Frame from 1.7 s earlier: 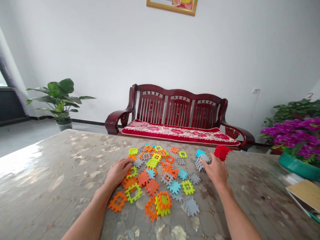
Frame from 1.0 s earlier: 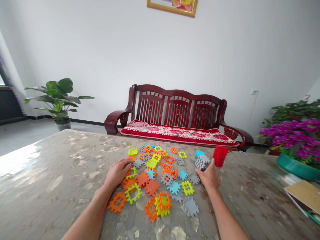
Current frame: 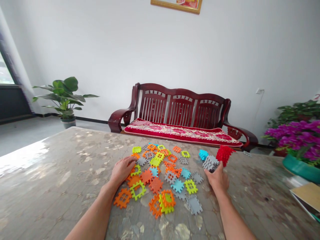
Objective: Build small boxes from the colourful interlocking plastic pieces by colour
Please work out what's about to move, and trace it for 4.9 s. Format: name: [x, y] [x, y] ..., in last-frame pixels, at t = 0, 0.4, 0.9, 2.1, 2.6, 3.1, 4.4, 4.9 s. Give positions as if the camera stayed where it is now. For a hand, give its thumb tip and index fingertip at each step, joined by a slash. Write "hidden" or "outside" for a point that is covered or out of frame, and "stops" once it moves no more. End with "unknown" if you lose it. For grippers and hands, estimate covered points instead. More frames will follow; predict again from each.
solid grey tile: [194, 205] [194, 205] [194, 205] [192, 202] [200, 177] [195, 177] stops
right hand: [208, 168]/[222, 162] [207, 168]/[221, 162] [204, 169]/[219, 162] [193, 207]/[190, 198] [205, 172]/[201, 174] [197, 180]/[199, 169] [197, 183]/[198, 170] [198, 183]/[198, 169]

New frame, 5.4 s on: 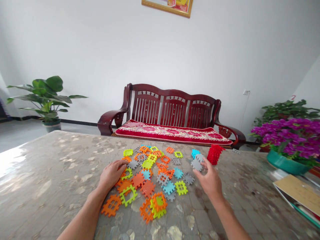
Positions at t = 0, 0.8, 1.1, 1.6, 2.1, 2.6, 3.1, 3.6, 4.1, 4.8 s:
stack of grey tiles: [199, 159] [198, 162] [200, 162] [200, 162] [212, 164] [219, 164] stops
solid grey tile: [197, 165] [200, 157] hidden hidden hidden hidden hidden hidden hidden hidden
left hand: [125, 165]/[128, 165] [125, 165]/[128, 164] [125, 165]/[128, 164] [125, 165]/[128, 165] [125, 165]/[128, 164] [125, 165]/[128, 164] [125, 165]/[128, 164] [133, 169]/[134, 163] [131, 160]/[134, 159] [143, 146]/[142, 144]
right hand: [196, 170]/[203, 159] [200, 163]/[213, 156] [196, 168]/[210, 159] [198, 167]/[210, 159] [208, 169]/[221, 163] [215, 168]/[227, 165] [216, 171]/[228, 169] [196, 174]/[194, 170] [178, 157]/[176, 154] [171, 160]/[168, 157]

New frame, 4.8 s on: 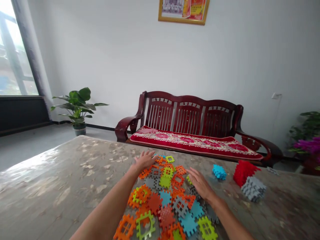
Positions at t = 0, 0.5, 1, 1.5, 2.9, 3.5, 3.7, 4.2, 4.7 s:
pile of colourful tiles: [166, 197] [169, 202] [175, 202] [174, 213] [164, 211] [163, 210] stops
solid lime green tile: [166, 181] [169, 184] [172, 198] [172, 198] [172, 198] [172, 198] [172, 198] [175, 197] [176, 205]
lime green window tile: [168, 172] [174, 176] [182, 193] [182, 193] [182, 193] [182, 193] [182, 195] [187, 197] [186, 207]
left hand: [157, 156]/[156, 153] [169, 170]/[169, 165] [176, 164]/[174, 158] [187, 186]/[184, 174] [134, 180]/[136, 172] [141, 180]/[144, 175] stops
right hand: [189, 175]/[185, 171] [193, 177]/[189, 179] [203, 180]/[198, 180] [206, 179]/[200, 179] [196, 193]/[191, 184] [188, 196]/[183, 182] [183, 199]/[180, 184] [190, 199]/[184, 193] [194, 208]/[180, 207]

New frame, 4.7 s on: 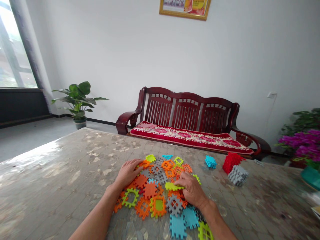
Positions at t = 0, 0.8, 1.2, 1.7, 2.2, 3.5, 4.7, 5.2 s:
solid lime green tile: [171, 186] [171, 187] [171, 170] [164, 178] [161, 174] stops
lime green window tile: [179, 187] [180, 185] [181, 174] [174, 176] [167, 187] stops
left hand: [142, 167]/[144, 162] [142, 167]/[144, 162] [142, 164]/[143, 160] [162, 175]/[160, 179] [147, 158]/[150, 163] [134, 163]/[136, 163] stops
right hand: [186, 189]/[174, 188] [183, 187]/[173, 187] [178, 177]/[177, 171] [172, 180]/[170, 180] [188, 167]/[184, 166] [186, 178]/[179, 174] [176, 180]/[170, 169] [176, 174]/[175, 164]

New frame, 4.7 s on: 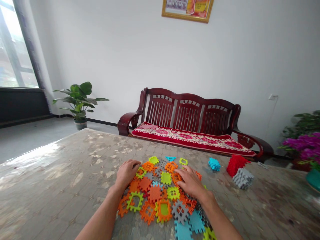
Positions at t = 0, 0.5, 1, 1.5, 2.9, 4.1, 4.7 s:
orange window tile: [177, 177] [180, 173] [211, 179] stops
orange window tile: hidden hidden [172, 167] [172, 167] [170, 167] [212, 179] [212, 179]
right hand: [180, 182]/[174, 171] [181, 177]/[179, 166] [213, 182]/[212, 171] outside/[183, 203] [171, 172]/[170, 163] [215, 184]/[213, 171] [217, 186]/[211, 171]

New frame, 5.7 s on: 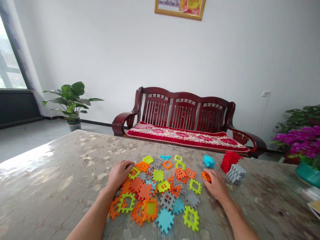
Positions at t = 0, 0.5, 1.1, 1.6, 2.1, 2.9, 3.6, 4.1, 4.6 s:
orange window tile: [142, 167] [142, 167] [143, 167] [144, 167] [156, 174] [168, 182] [211, 174] stops
left hand: [131, 165]/[134, 166] [135, 164]/[136, 165] [139, 170]/[140, 168] [138, 168]/[142, 166] [151, 176]/[155, 177] [159, 182]/[162, 183] [161, 183]/[163, 183] [159, 186]/[162, 173] [155, 181]/[160, 171]
right hand: [207, 179]/[204, 170] [205, 178]/[204, 169] [201, 181]/[195, 174] [201, 179]/[195, 175] [175, 187]/[173, 180] [171, 187]/[170, 177] [211, 175]/[216, 168] [207, 178]/[213, 169] [209, 176]/[214, 167]

